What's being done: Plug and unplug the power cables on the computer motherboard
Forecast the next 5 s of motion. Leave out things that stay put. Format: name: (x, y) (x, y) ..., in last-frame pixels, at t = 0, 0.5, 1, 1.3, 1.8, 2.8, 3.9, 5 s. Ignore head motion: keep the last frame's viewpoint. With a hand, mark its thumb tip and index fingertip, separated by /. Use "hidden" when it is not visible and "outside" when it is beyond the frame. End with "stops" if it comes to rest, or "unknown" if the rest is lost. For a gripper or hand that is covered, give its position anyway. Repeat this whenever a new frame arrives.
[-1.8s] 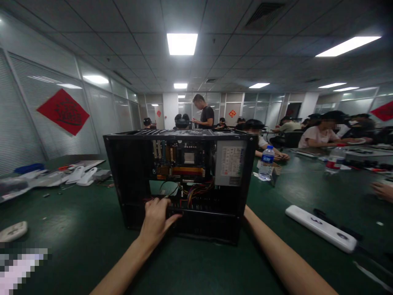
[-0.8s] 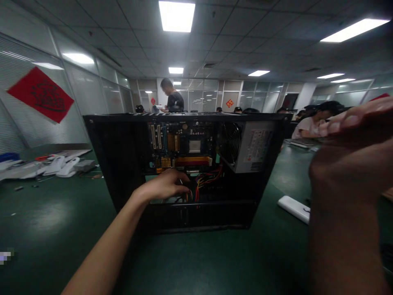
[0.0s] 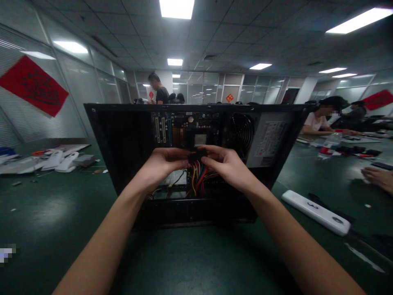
multicolored power cable bundle with connector: (196, 168) (201, 166) (198, 166) (195, 171) (196, 175) (196, 177) (194, 175) (195, 173)
left hand: (192, 164)/(192, 155) (197, 161)/(195, 152) (191, 161)/(194, 152) (190, 166)/(194, 162) (192, 169)/(193, 170) (191, 169)/(189, 171) (190, 167)/(189, 169) (194, 167)/(193, 169)
right hand: (201, 159)/(195, 149) (205, 156)/(200, 141) (209, 162)/(193, 148) (204, 167)/(200, 165) (209, 170)/(206, 170) (207, 172)/(205, 171) (201, 170)/(201, 166) (201, 168)/(201, 165)

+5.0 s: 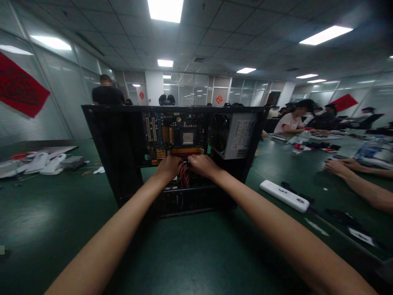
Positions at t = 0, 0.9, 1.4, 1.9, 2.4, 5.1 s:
black open computer case: (178, 160) (178, 160) (178, 160) (178, 160) (178, 160) (158, 168)
multicolored power cable bundle with connector: (185, 170) (186, 171) (186, 171) (186, 171) (189, 172) (171, 173)
left hand: (183, 164)/(183, 166) (183, 165)/(183, 165) (182, 166)/(183, 166) (183, 165)/(183, 167) (184, 164)/(185, 166) (163, 179)/(164, 178)
right hand: (190, 165)/(190, 163) (194, 163)/(194, 167) (194, 164)/(193, 167) (197, 164)/(194, 167) (199, 163)/(195, 165) (210, 158)/(204, 164)

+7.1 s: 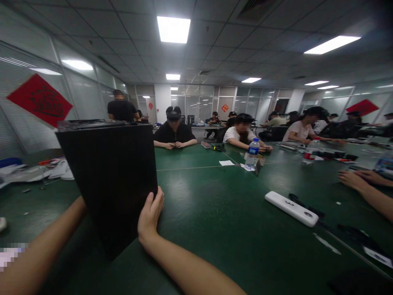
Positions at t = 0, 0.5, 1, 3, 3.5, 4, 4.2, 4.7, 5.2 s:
black open computer case: (114, 182) (111, 181) (110, 179) (179, 170) (185, 170) (186, 168) (180, 169) stops
multicolored power cable bundle with connector: (195, 177) (195, 177) (195, 177) (195, 177) (195, 177) (192, 178) (186, 176) (177, 168) (183, 166)
right hand: (153, 195)/(155, 188) (157, 191)/(153, 191) (162, 186)/(156, 199) unknown

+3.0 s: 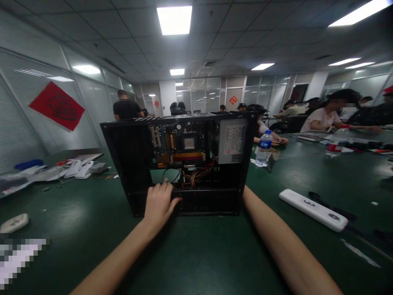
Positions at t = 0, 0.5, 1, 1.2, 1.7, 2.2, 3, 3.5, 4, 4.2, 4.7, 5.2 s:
multicolored power cable bundle with connector: (190, 177) (190, 177) (191, 177) (184, 175) (169, 168) (174, 167) (169, 172) (172, 175) stops
left hand: (178, 196)/(173, 192) (186, 195)/(180, 190) (188, 184)/(189, 181) (189, 173)/(189, 174) (184, 156)/(184, 157) (185, 165)/(186, 151) (185, 172)/(188, 151) (184, 176)/(187, 153) (184, 178)/(186, 155) (184, 179)/(187, 154) (184, 178)/(186, 157) (184, 179)/(189, 158)

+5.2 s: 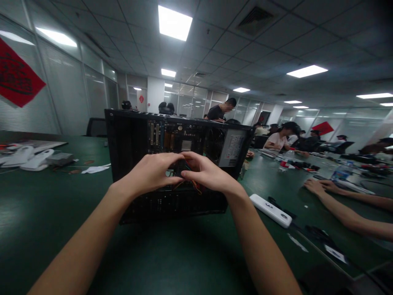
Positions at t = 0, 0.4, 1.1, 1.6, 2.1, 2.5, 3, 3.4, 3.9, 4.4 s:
left hand: (180, 179)/(185, 158) (178, 178)/(184, 159) (174, 174)/(182, 156) (178, 167)/(179, 164) (177, 169)/(178, 168) (184, 166)/(184, 166) (181, 169)/(181, 168) stops
right hand: (181, 175)/(174, 157) (181, 174)/(174, 157) (188, 167)/(177, 160) (186, 166)/(178, 162) (194, 168)/(190, 163) (198, 170)/(194, 168) (194, 173)/(192, 169) stops

